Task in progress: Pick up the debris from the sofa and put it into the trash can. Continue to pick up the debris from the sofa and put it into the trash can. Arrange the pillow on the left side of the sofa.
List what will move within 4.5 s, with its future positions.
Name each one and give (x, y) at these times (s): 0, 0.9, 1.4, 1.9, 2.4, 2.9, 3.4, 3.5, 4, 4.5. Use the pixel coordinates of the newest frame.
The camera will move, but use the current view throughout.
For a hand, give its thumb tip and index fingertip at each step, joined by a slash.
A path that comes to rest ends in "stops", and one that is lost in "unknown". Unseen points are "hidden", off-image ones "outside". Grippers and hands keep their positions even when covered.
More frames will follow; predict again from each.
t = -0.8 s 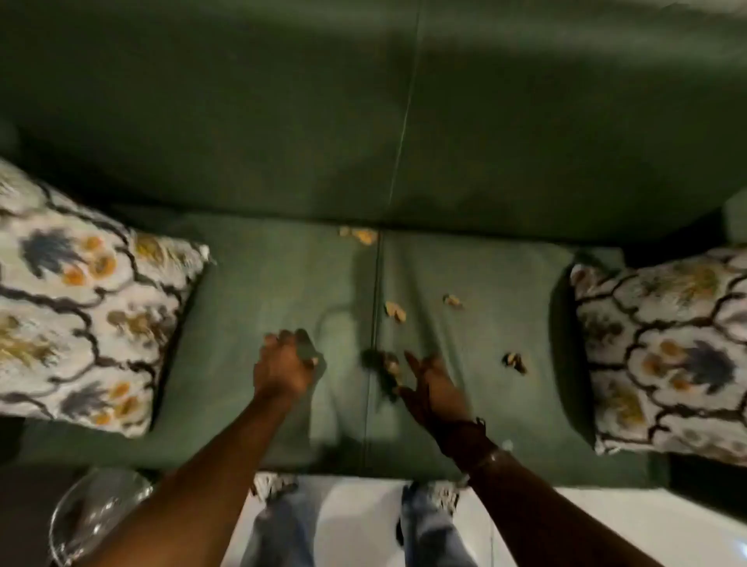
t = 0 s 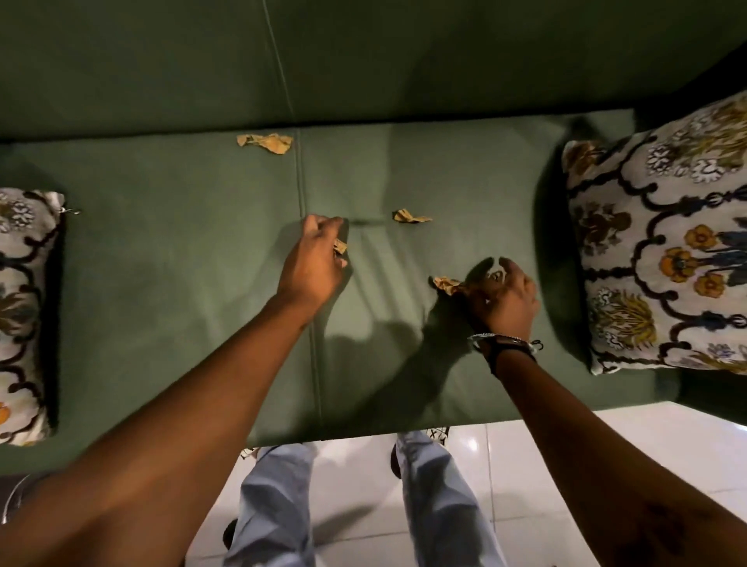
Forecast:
tan crumpled debris scrap: (271, 143) (271, 143) (271, 143) (271, 143) (237, 189) (3, 519) hidden hidden hidden hidden
small tan debris scrap: (410, 217) (410, 217) (410, 217) (382, 233) (353, 250) hidden hidden hidden hidden hidden
tan crumpled debris scrap: (447, 285) (64, 546) hidden hidden hidden hidden hidden hidden hidden hidden
white floral pillow: (23, 310) (23, 310) (23, 310) (23, 310) (23, 310) (23, 310) (23, 310) outside outside outside
left hand: (335, 258)/(341, 223) (35, 545)/(20, 537) (31, 487)/(41, 482) (264, 168)/(246, 138) (232, 206)/(236, 206) (3, 524)/(14, 524) outside outside outside outside
right hand: (466, 293)/(473, 287) (84, 520)/(89, 518) (137, 430)/(139, 420) (406, 235)/(405, 215) (355, 252)/(354, 251) (8, 539)/(19, 528) outside outside outside (128, 196)/(159, 164)

